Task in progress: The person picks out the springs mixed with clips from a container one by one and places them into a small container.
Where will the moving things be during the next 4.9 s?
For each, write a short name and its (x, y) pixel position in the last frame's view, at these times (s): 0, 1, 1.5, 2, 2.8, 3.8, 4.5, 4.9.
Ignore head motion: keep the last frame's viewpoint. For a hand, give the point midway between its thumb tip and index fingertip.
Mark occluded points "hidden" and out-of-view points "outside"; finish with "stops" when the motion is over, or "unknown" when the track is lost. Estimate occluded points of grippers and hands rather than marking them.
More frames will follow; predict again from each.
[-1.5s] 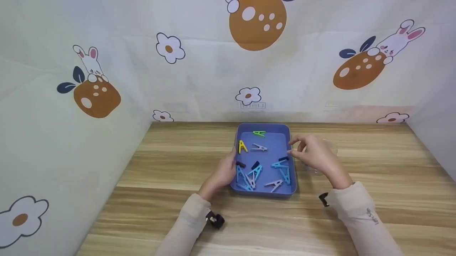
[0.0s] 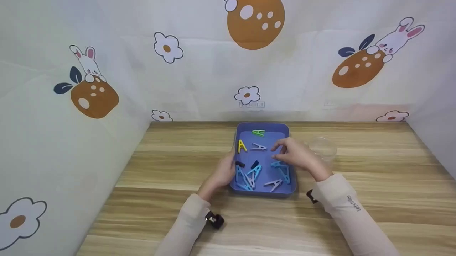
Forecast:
small black spring: (254, 164) (254, 164) (254, 164) (254, 164) (255, 164) (252, 164) (250, 158) (249, 154)
right hand: (270, 157) (264, 158) (258, 160) (257, 162) (254, 163) (253, 167) (252, 162) (249, 158)

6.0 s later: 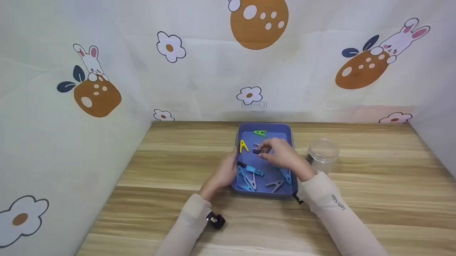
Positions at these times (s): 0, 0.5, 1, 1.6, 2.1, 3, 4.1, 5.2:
small black spring: (256, 151) (263, 151) (271, 149) (281, 149) (288, 147) (300, 144) hidden hidden
right hand: (256, 157) (262, 156) (269, 154) (280, 154) (287, 153) (297, 149) (315, 149) (382, 179)

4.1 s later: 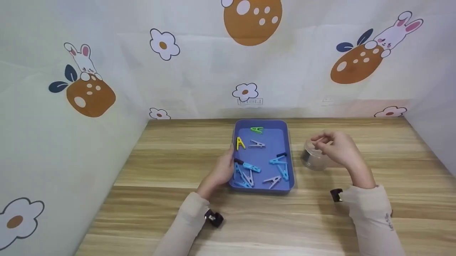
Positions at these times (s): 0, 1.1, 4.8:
right hand: (311, 145) (378, 172) (431, 198)

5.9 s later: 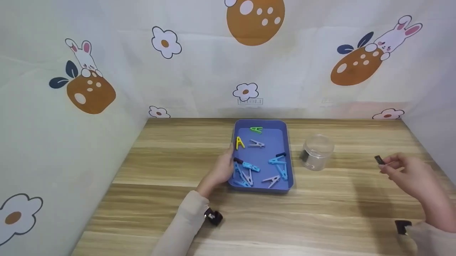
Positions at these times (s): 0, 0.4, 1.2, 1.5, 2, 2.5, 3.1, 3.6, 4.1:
small black spring: (380, 160) (366, 155) (343, 146) (336, 145) (325, 144) (317, 159) (317, 159) (317, 159) hidden
right hand: (380, 168) (367, 163) (342, 155) (335, 152) (324, 151) (322, 151) (320, 144) (311, 140) (299, 142)

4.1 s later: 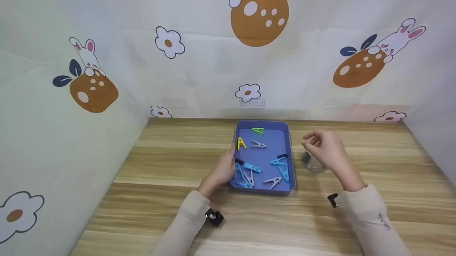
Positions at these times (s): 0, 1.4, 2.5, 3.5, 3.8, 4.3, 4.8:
small black spring: (282, 155) (283, 156) (280, 155) (281, 150) (280, 148) (278, 145) (281, 140)
right hand: (301, 144) (284, 158) (279, 160) (281, 155) (281, 153) (278, 149) (280, 145)

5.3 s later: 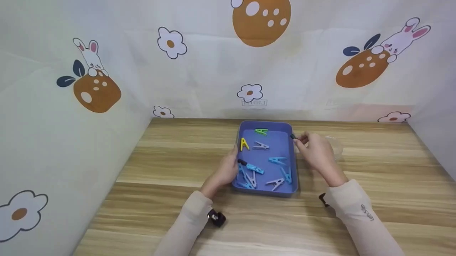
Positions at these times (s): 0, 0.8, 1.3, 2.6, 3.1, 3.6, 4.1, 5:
small black spring: (294, 137) (314, 134) (323, 134) (325, 146) (327, 162) hidden hidden hidden
right hand: (294, 142) (315, 140) (324, 141) (327, 151) (324, 144) (311, 139) (295, 137) (271, 138)

